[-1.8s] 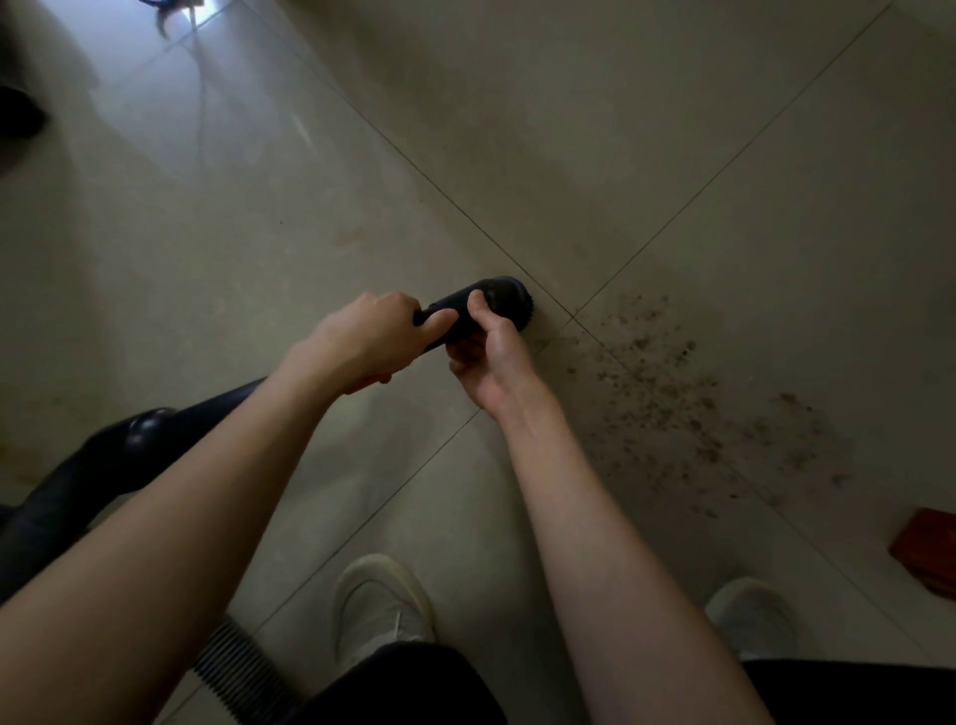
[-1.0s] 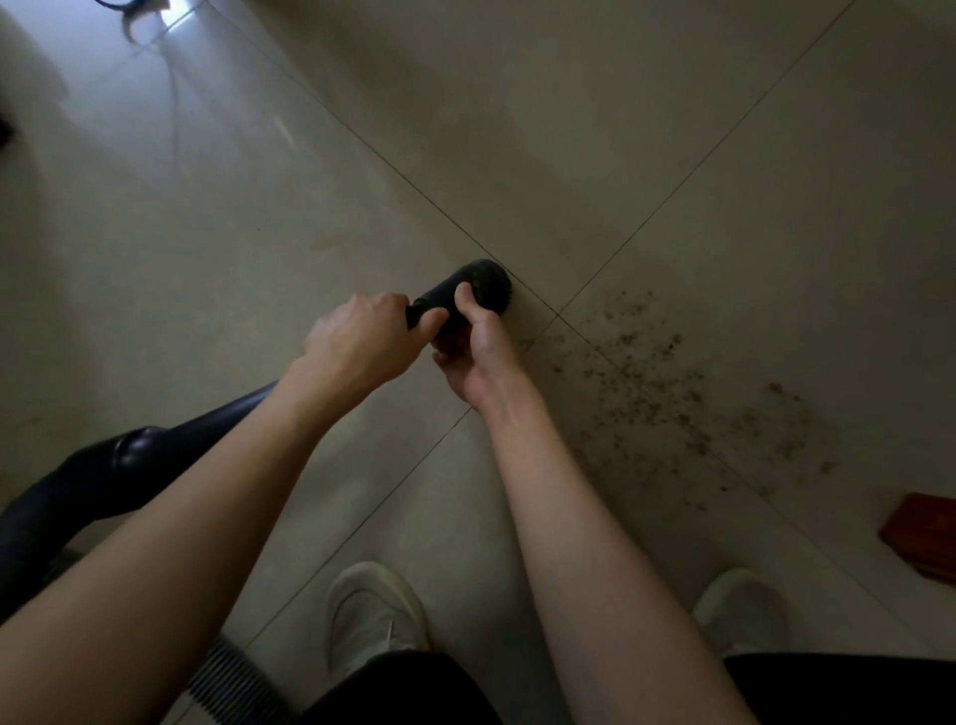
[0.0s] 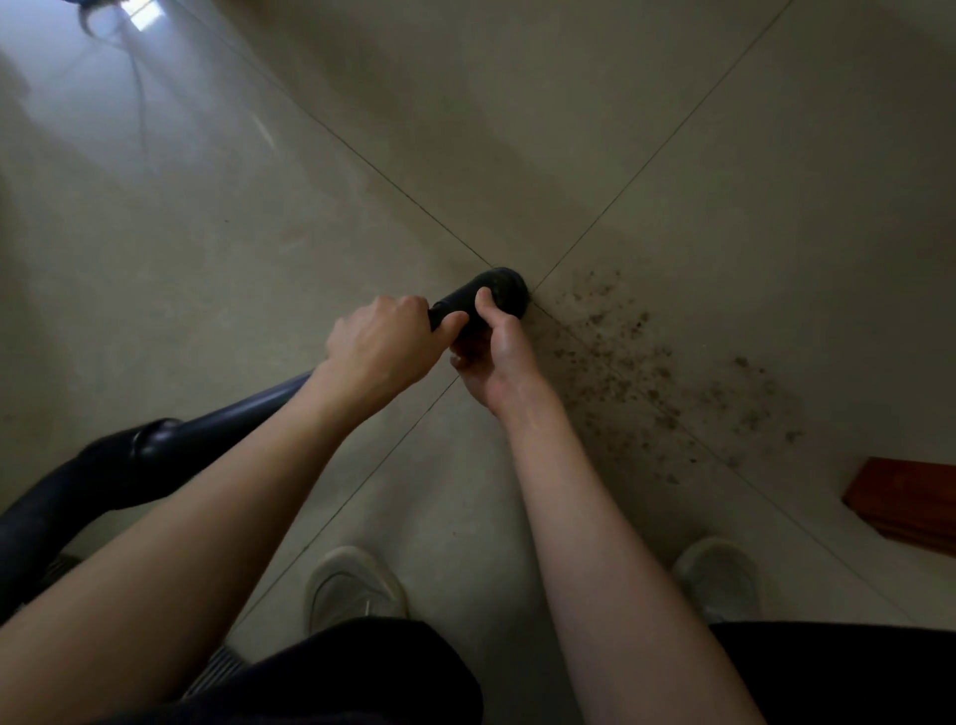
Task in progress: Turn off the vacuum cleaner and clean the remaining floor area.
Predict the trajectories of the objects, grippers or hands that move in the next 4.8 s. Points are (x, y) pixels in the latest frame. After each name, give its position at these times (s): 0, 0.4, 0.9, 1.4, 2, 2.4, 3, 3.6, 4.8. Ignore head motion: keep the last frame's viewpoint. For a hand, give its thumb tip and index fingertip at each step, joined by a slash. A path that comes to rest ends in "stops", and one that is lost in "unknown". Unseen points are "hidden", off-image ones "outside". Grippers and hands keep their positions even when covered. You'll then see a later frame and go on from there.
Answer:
black vacuum hose with handle and brush nozzle: (441, 311) (486, 289) (533, 277) (571, 274) (430, 295) (395, 331) (444, 342) (470, 354) (563, 311)
left hand: (458, 307)/(415, 330) (504, 288)/(457, 303) (553, 273)/(507, 288) (589, 272)/(541, 286) (460, 291)/(421, 319) (422, 323)/(391, 347) (474, 335)/(433, 347) (502, 349)/(457, 359) (594, 306)/(544, 327)
right hand: (474, 296)/(449, 310) (512, 275)/(484, 292) (559, 262)/(523, 277) (600, 260)/(564, 273) (465, 286)/(440, 297) (440, 311)/(419, 328) (494, 323)/(470, 340) (522, 335)/(489, 351) (607, 291)/(572, 312)

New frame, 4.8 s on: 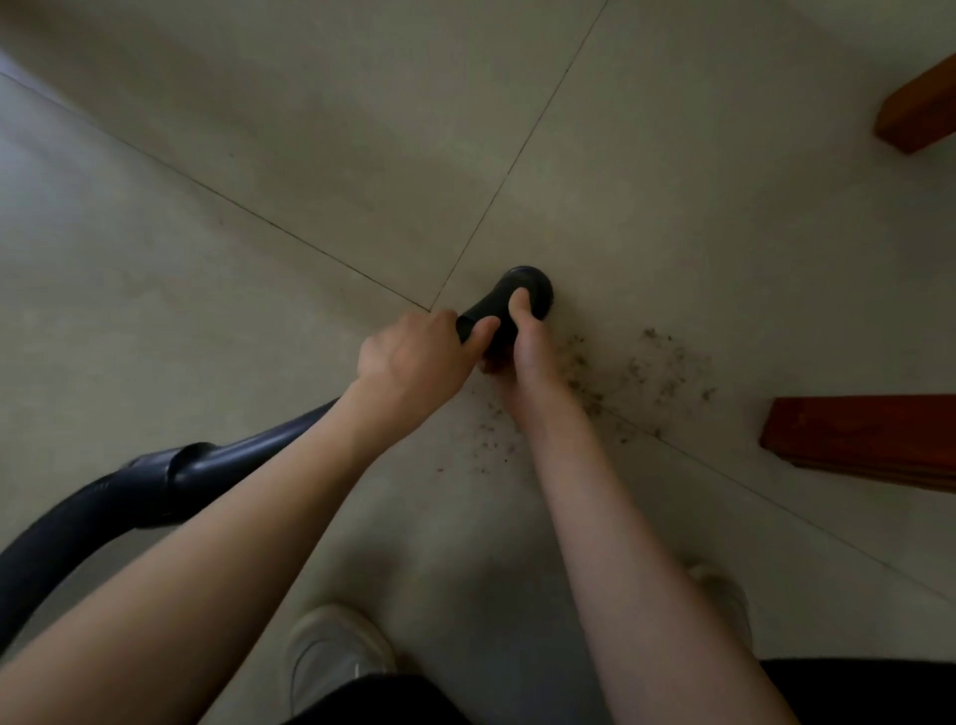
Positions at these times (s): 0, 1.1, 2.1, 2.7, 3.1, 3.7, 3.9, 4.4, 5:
black vacuum hose with handle and brush nozzle: (466, 323) (450, 290) (356, 423) (424, 391) (459, 373) (497, 360) (506, 348) (552, 334) (605, 333)
left hand: (494, 317)/(449, 345) (476, 288)/(433, 315) (392, 422)/(358, 433) (465, 395)/(410, 399) (498, 378)/(438, 382) (537, 366)/(495, 378) (545, 356)/(506, 372) (587, 341)/(547, 352) (632, 347)/(585, 346)
right hand: (507, 292)/(478, 318) (483, 257)/(462, 286) (414, 399)/(389, 414) (473, 367)/(447, 384) (507, 348)/(472, 364) (568, 312)/(528, 336) (562, 309)/(523, 332) (606, 301)/(567, 315) (663, 319)/(619, 318)

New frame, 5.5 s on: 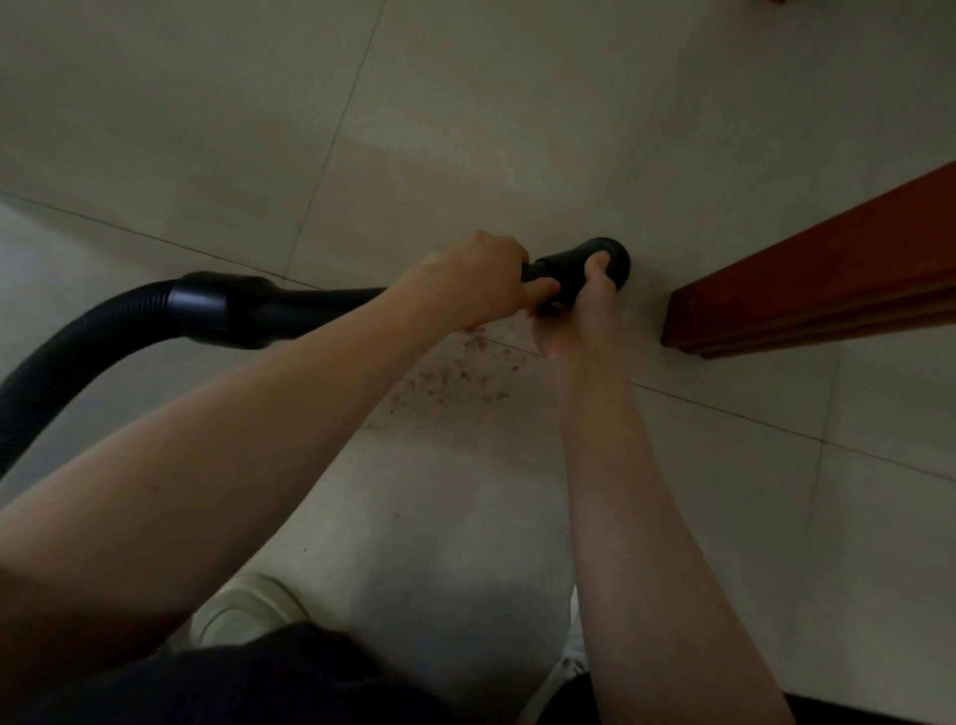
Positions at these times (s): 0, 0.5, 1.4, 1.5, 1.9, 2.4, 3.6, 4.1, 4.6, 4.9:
black vacuum hose with handle and brush nozzle: (533, 272) (593, 293) (507, 332) (523, 360) (560, 419) (449, 396) (184, 458) (241, 434) (281, 409) (270, 407)
left hand: (548, 278)/(504, 285) (608, 298)/(559, 302) (539, 342)/(486, 332) (554, 375)/(498, 354) (570, 439)/(529, 417) (486, 409)/(440, 398) (231, 454)/(209, 473) (280, 433)/(243, 441) (310, 412)/(290, 418) (301, 399)/(288, 418)
right hand: (585, 248)/(555, 261) (649, 271)/(616, 276) (601, 298)/(565, 305) (626, 328)/(584, 327) (686, 372)/(635, 365) (560, 335)/(521, 338) (248, 439)/(235, 456) (299, 408)/(277, 433) (333, 378)/(323, 393) (344, 363)/(340, 376)

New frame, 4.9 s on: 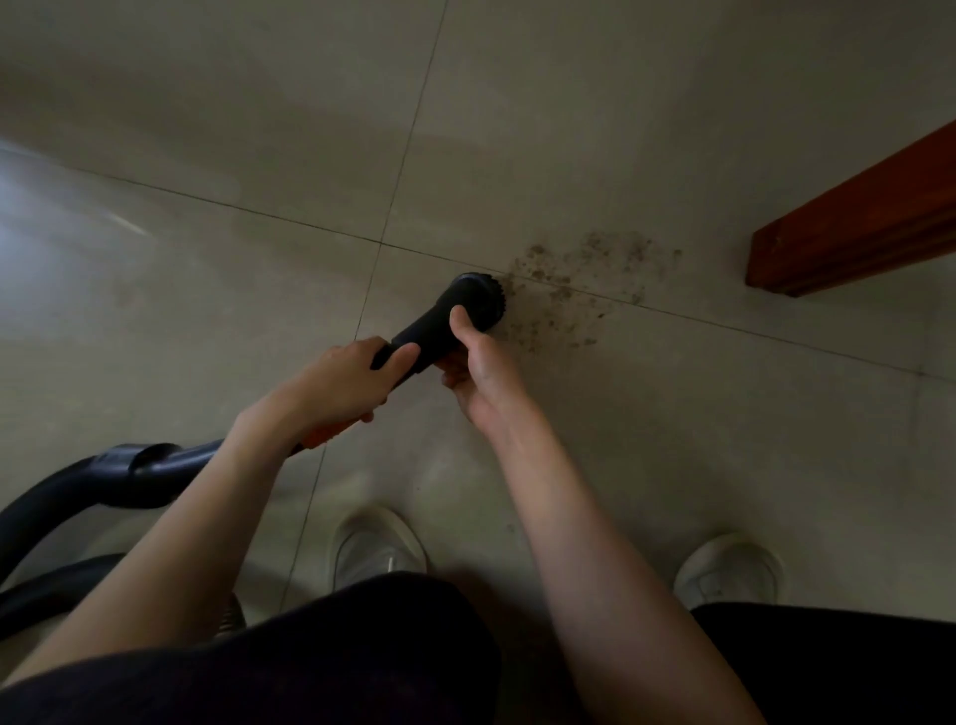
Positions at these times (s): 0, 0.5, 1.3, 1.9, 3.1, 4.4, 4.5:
black vacuum hose with handle and brush nozzle: (385, 356) (402, 342) (458, 305) (496, 266) (604, 245) (341, 398) (349, 394)
left hand: (417, 344)/(402, 366) (434, 329)/(413, 360) (488, 296)/(459, 333) (532, 256)/(491, 301) (638, 243)/(576, 284) (379, 394)/(354, 412) (387, 388)/(363, 409)
right hand: (447, 314)/(438, 330) (467, 290)/(459, 302) (524, 258)/(501, 278) (563, 222)/(528, 241) (667, 221)/(630, 230) (378, 381)/(377, 389) (387, 375)/(384, 385)

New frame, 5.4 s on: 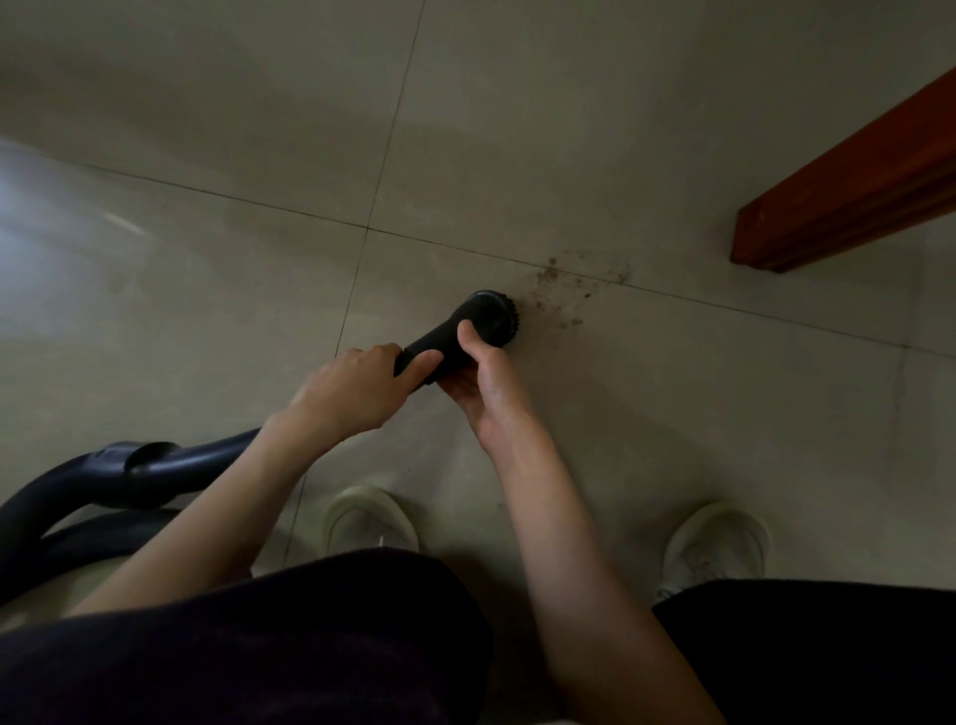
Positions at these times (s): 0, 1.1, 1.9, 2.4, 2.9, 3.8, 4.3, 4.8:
black vacuum hose with handle and brush nozzle: (408, 359) (461, 296) (538, 266) (614, 269) (524, 262) (298, 334) (315, 314) (392, 379)
left hand: (439, 350)/(403, 377) (500, 285)/(457, 334) (580, 258)/(523, 310) (652, 266)/(585, 311) (557, 250)/(520, 287) (329, 320)/(301, 358) (343, 300)/(317, 342) (423, 368)/(400, 400)
right hand: (452, 328)/(446, 339) (523, 257)/(505, 283) (597, 239)/(576, 259) (669, 245)/(639, 257) (581, 221)/(559, 240) (332, 307)/(344, 325) (348, 281)/(365, 309) (436, 353)/(426, 365)

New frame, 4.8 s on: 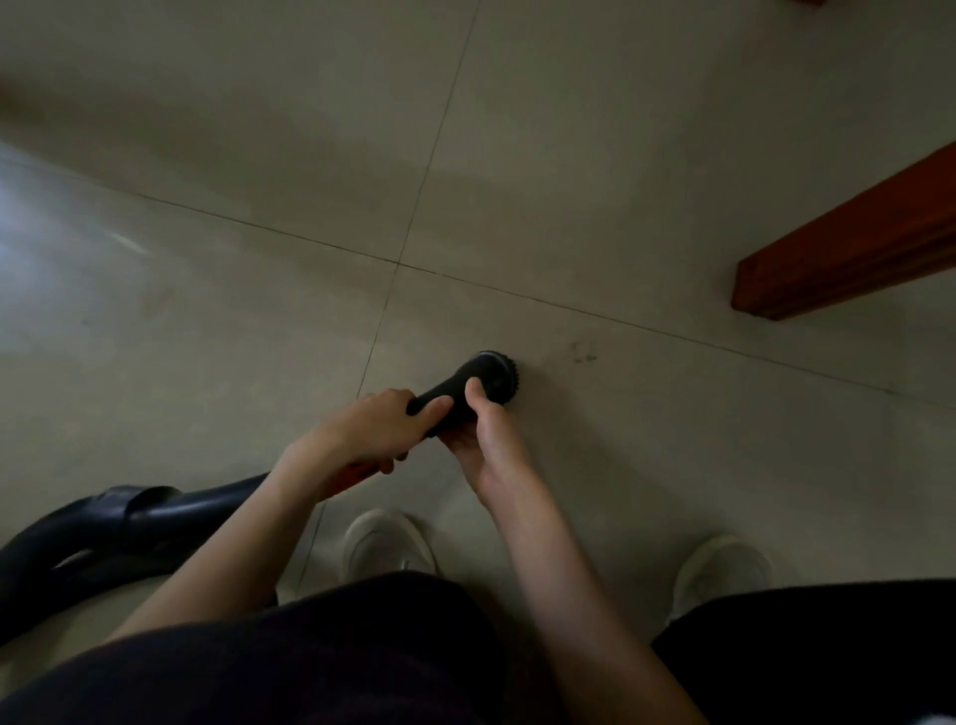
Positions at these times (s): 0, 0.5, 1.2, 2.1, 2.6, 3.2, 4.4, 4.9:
black vacuum hose with handle and brush nozzle: (418, 405) (476, 395) (502, 363) (495, 376) (573, 363) (577, 344) (585, 317) (611, 360)
left hand: (452, 395)/(426, 425) (509, 392)/(473, 421) (543, 361)/(499, 392) (537, 374)/(491, 403) (603, 361)/(550, 392) (614, 351)/(564, 360) (603, 309)/(578, 326) (628, 366)/(601, 363)
right hand: (461, 382)/(448, 393) (511, 372)/(488, 387) (536, 340)/(525, 360) (552, 355)/(528, 368) (639, 336)/(608, 349) (695, 291)/(672, 315) (696, 265)/(677, 275) (725, 316)/(703, 313)

